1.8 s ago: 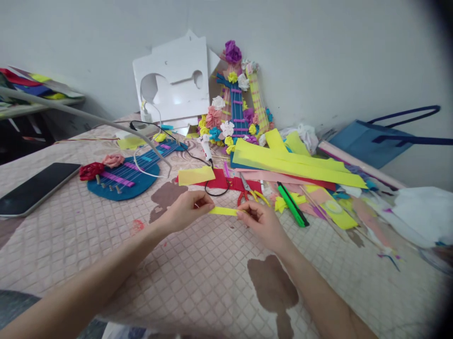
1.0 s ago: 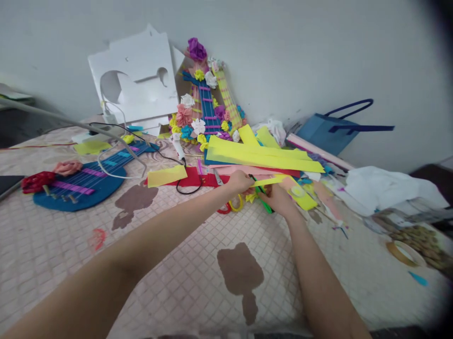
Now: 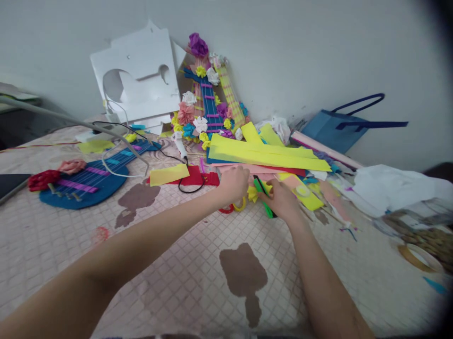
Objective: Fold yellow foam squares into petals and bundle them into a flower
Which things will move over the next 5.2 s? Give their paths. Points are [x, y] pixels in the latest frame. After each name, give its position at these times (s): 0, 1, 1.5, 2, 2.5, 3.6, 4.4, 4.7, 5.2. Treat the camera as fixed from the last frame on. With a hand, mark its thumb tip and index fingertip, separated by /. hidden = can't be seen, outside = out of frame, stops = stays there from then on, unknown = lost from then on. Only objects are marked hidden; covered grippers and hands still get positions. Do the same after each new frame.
wide yellow paper rectangle: [169, 174] [196, 193] [189, 208] [186, 219] [185, 218] [185, 217] stops
left hand: [244, 183]/[245, 180] [182, 198]/[186, 199] [183, 227]/[190, 227] [173, 232]/[181, 233] [174, 234]/[177, 235] [174, 230]/[177, 234] [177, 229]/[178, 231] stops
right hand: [262, 193]/[267, 186] [217, 207]/[214, 190] [205, 224]/[201, 227] [204, 231]/[196, 233] [200, 233]/[197, 234] [196, 229]/[197, 231] stops

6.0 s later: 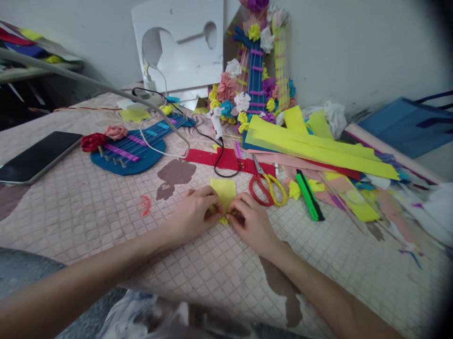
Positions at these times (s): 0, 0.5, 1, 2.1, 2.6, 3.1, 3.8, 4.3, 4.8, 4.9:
left hand: [218, 213]/[220, 213] [221, 232]/[220, 214] [213, 212]/[217, 211] [225, 223]/[223, 215] [226, 221]/[222, 213] [207, 198]/[210, 193] [211, 178]/[201, 185] stops
right hand: [231, 216]/[229, 216] [229, 230]/[229, 216] [225, 221]/[228, 215] [239, 210]/[236, 208] [235, 213]/[237, 206] [236, 209]/[233, 209] [236, 212]/[232, 210] stops

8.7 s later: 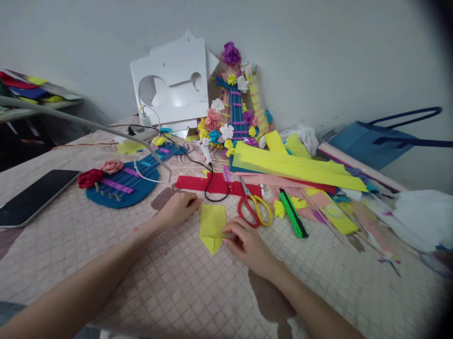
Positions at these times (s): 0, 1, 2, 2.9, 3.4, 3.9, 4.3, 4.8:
left hand: [201, 201]/[192, 211] [201, 201]/[191, 211] [201, 202]/[192, 211] [204, 211]/[201, 210] [206, 208]/[205, 207] [200, 200]/[203, 200] [202, 199]/[201, 203] [198, 201]/[202, 205]

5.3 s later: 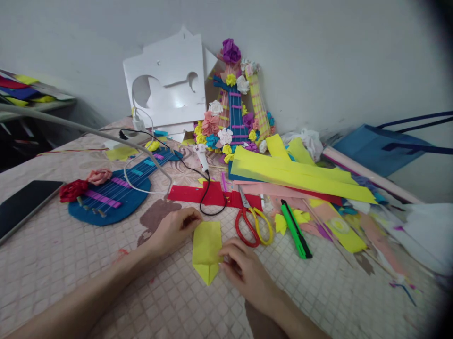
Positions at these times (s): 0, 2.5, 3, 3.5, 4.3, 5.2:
wide yellow paper rectangle: [207, 250] [195, 233] [199, 227] [205, 226] [206, 222] [223, 243]
left hand: [199, 222]/[201, 224] [188, 209]/[190, 223] [198, 210]/[193, 211] [202, 211]/[199, 211] [198, 209]/[199, 206] [209, 236]/[214, 237]

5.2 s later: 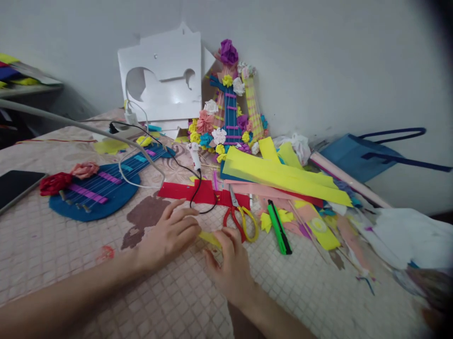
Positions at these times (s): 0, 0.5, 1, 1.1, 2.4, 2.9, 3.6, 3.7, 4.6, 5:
wide yellow paper rectangle: [210, 240] [206, 246] [215, 265] [215, 265] [232, 257] [218, 244] [214, 242] [216, 242] [222, 238] [220, 241]
left hand: [197, 233]/[201, 234] [193, 235]/[200, 239] [208, 267]/[210, 271] [209, 267]/[211, 271] [226, 274]/[227, 281] [209, 252]/[212, 257] [203, 255]/[204, 258] [205, 249]/[205, 256] [215, 248]/[214, 253] [212, 251]/[212, 257]
right hand: [211, 250]/[211, 235] [226, 243]/[215, 233] [243, 227]/[245, 216] [244, 224]/[246, 213] [243, 269]/[241, 248] [234, 265]/[229, 265] [227, 260]/[224, 261] [228, 258]/[226, 261] [227, 255]/[228, 257] [229, 257]/[229, 258]

